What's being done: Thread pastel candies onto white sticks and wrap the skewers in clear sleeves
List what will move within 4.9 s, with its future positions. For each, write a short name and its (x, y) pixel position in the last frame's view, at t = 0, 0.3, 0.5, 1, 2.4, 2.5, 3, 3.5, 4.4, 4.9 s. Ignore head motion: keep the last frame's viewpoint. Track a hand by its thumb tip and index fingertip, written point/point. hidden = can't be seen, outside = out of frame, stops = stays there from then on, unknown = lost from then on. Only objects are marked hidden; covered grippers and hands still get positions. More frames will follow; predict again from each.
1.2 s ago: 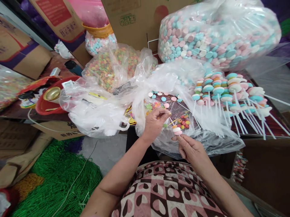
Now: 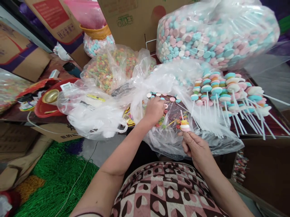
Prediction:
white candy skewer stick: (185, 129) (188, 130) (187, 129) (186, 129) (193, 125) (193, 125) (190, 125) (181, 137) (183, 132) (190, 132)
yellow gummy candy: (184, 122) (186, 122) (185, 122) (185, 122) (192, 116) (192, 116) (189, 117) (177, 130) (184, 128) (188, 126)
blue marshmallow disc: hidden hidden hidden hidden (182, 130) (182, 129) (178, 127) (170, 117) (178, 123) (186, 121)
pink marshmallow disc: hidden hidden hidden hidden (179, 126) (179, 126) (178, 129) (169, 119) (177, 121) (186, 123)
left hand: (166, 105)/(167, 105) (165, 104)/(164, 104) (162, 97)/(160, 100) (165, 100)/(164, 100) (181, 124)/(184, 123) (181, 124)/(184, 125) (184, 128)/(185, 128) (173, 118)/(174, 113) (179, 125)/(183, 118) (163, 110)/(164, 110)
right hand: (184, 132)/(178, 135) (185, 132)/(179, 135) (185, 133)/(178, 136) (184, 133)/(178, 136) (184, 129)/(184, 128) (184, 129)/(183, 128) (186, 129)/(185, 134) (180, 143)/(173, 145) (181, 135)/(179, 141) (188, 136)/(184, 139)

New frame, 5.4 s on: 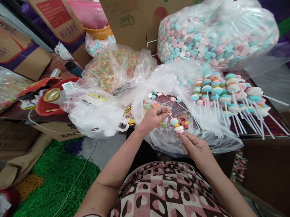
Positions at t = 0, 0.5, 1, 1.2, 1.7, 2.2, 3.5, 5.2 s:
white candy skewer stick: (180, 130) (182, 132) (188, 129) (188, 130) (199, 125) (198, 127) (177, 133) (194, 129)
yellow gummy candy: (177, 125) (179, 127) (186, 124) (186, 124) (198, 119) (197, 121) (174, 128) (192, 123)
blue marshmallow disc: (174, 120) (176, 123) (184, 119) (184, 119) (197, 114) (196, 116) (173, 124) (191, 118)
pink marshmallow disc: (174, 122) (179, 120) (184, 117) (184, 118) (197, 112) (196, 114) hidden hidden
orange gummy candy: (169, 112) (174, 119) (183, 115) (183, 115) (197, 110) (196, 112) (172, 121) (191, 114)
left hand: (171, 114)/(172, 110) (174, 118)/(178, 116) (168, 109)/(171, 107) (166, 110)/(166, 111) (175, 118)/(175, 119) (160, 116)/(160, 117) (169, 118)/(169, 117) unknown
right hand: (179, 135)/(175, 138) (181, 135)/(176, 139) (186, 132)/(182, 135) (187, 133)/(183, 136) (196, 129)/(191, 131) (196, 130)/(192, 133) (175, 135)/(170, 138) (192, 133)/(188, 134)

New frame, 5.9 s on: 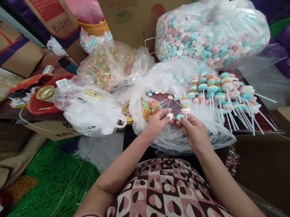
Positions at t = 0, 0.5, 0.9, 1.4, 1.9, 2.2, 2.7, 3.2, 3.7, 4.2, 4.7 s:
white candy skewer stick: (186, 112) (187, 112) (183, 114) (184, 113) (180, 135) (181, 134) (182, 133) (175, 130) (171, 129) (187, 110) (211, 94)
yellow gummy candy: (185, 107) (187, 107) (183, 109) (184, 108) (176, 130) (178, 129) (179, 129) hidden hidden hidden hidden
blue marshmallow disc: (184, 101) (187, 101) (184, 104) (184, 104) (174, 127) (176, 125) (177, 125) (171, 122) (167, 122) (181, 101) hidden
pink marshmallow disc: hidden hidden (184, 102) (184, 102) (173, 124) (175, 123) (175, 123) hidden hidden hidden hidden
orange gummy candy: (184, 98) (187, 98) (184, 100) (184, 99) (171, 122) (173, 120) (173, 120) hidden hidden hidden hidden
white marshmallow disc: (169, 116) (172, 116) (175, 119) (174, 119) (168, 114) (168, 114) (168, 113) (166, 112) (166, 113) (174, 93) hidden
blue marshmallow disc: (180, 117) (181, 117) (179, 120) (173, 117) (169, 112) (169, 112) (170, 115) (166, 114) (166, 115) (176, 95) hidden
left hand: (174, 116)/(173, 111) (174, 115)/(172, 113) (175, 116)/(174, 117) (178, 117)/(177, 118) (170, 111)/(170, 111) (169, 111)/(170, 109) (172, 117)/(170, 112) (163, 106)/(167, 111) (168, 106)/(169, 111) (157, 102)/(161, 101) (162, 109)/(162, 107)
right hand: (180, 116)/(179, 116) (182, 116)/(182, 119) (180, 118)/(180, 121) (180, 118)/(179, 118) (181, 141)/(175, 143) (181, 139)/(175, 140) (183, 139)/(178, 143) (177, 133)/(172, 139) (174, 132)/(166, 136) (190, 119)/(185, 125) (223, 102)/(221, 97)

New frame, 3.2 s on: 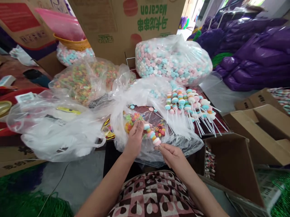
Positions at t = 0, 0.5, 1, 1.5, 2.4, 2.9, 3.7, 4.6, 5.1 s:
white candy skewer stick: (157, 142) (153, 141) (165, 122) (181, 107) (181, 107) (181, 107) (181, 107) (181, 107) hidden
white candy skewer stick: hidden hidden hidden hidden (168, 125) (167, 125) (167, 145) (169, 150) (171, 137)
blue marshmallow disc: (152, 135) (149, 134) (158, 115) hidden hidden hidden hidden hidden hidden
white marshmallow disc: (146, 125) (146, 127) (152, 108) hidden hidden hidden hidden hidden hidden
blue marshmallow disc: (147, 127) (147, 129) (153, 109) hidden hidden hidden hidden hidden hidden
left hand: (143, 121)/(148, 124) (148, 120)/(149, 124) (137, 117)/(142, 115) (142, 124)/(143, 121) (153, 130)/(156, 127) (155, 134)/(161, 133) (152, 129)/(153, 122) (159, 129)/(161, 126) (143, 102)/(145, 99)
right hand: (157, 145)/(154, 152) (155, 145)/(149, 149) (167, 131)/(164, 136) (188, 115)/(188, 110) (172, 133)/(173, 132) (172, 132)/(172, 133) (169, 147)/(168, 148) (164, 141)/(162, 144) (168, 135)/(165, 134)

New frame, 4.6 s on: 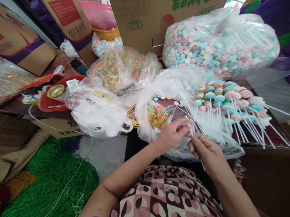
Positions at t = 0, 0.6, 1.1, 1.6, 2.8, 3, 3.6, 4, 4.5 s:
white candy skewer stick: (196, 148) (199, 135) (198, 133) (196, 136) (183, 120) (182, 119) (192, 130) (188, 142) (192, 150)
blue marshmallow disc: hidden hidden hidden hidden (164, 114) (166, 117) (174, 123) (176, 123) (176, 124)
left hand: (187, 124)/(189, 121) (169, 93)/(170, 90) (175, 90)/(176, 87) unknown
right hand: (192, 137)/(188, 140) (197, 132)/(191, 130) (195, 132)/(190, 132) (194, 131)/(188, 132) (177, 120)/(177, 121) (176, 120)/(177, 123) (192, 123)/(183, 121) (185, 137)/(179, 137) (187, 139)/(182, 140)

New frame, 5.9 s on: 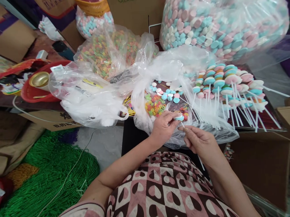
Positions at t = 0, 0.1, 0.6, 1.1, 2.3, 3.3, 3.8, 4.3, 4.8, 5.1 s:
white candy skewer stick: (189, 140) (188, 138) (185, 125) (191, 125) (181, 129) (181, 129) (181, 128) (180, 128) (189, 124) (194, 125)
blue marshmallow disc: (179, 119) (177, 116) (182, 121) (189, 120) (178, 125) (180, 125) (179, 124) (179, 125) (188, 121) (193, 122)
white marshmallow disc: (179, 116) (176, 114) (182, 119) (189, 117) (177, 122) (178, 122) (178, 121) (178, 122) (187, 118) (193, 118)
yellow gummy candy: hidden hidden hidden hidden (168, 107) (170, 107) (169, 108) (169, 108) (187, 115) (193, 115)
left hand: (181, 119)/(184, 116) (179, 117)/(182, 113) (180, 122)/(189, 118) (163, 108)/(164, 108) (171, 107)/(168, 105) (171, 105)/(167, 107) (169, 104)/(166, 105) (170, 107)/(167, 107) (176, 103)/(181, 102) (170, 98)/(172, 99)
right hand: (182, 128)/(177, 129) (182, 127)/(176, 128) (182, 124)/(182, 133) (188, 123)/(184, 127) (179, 131)/(173, 131) (180, 131)/(175, 132) (180, 131)/(175, 131) (179, 130)/(174, 132) (186, 123)/(180, 127) (192, 124)/(186, 127)

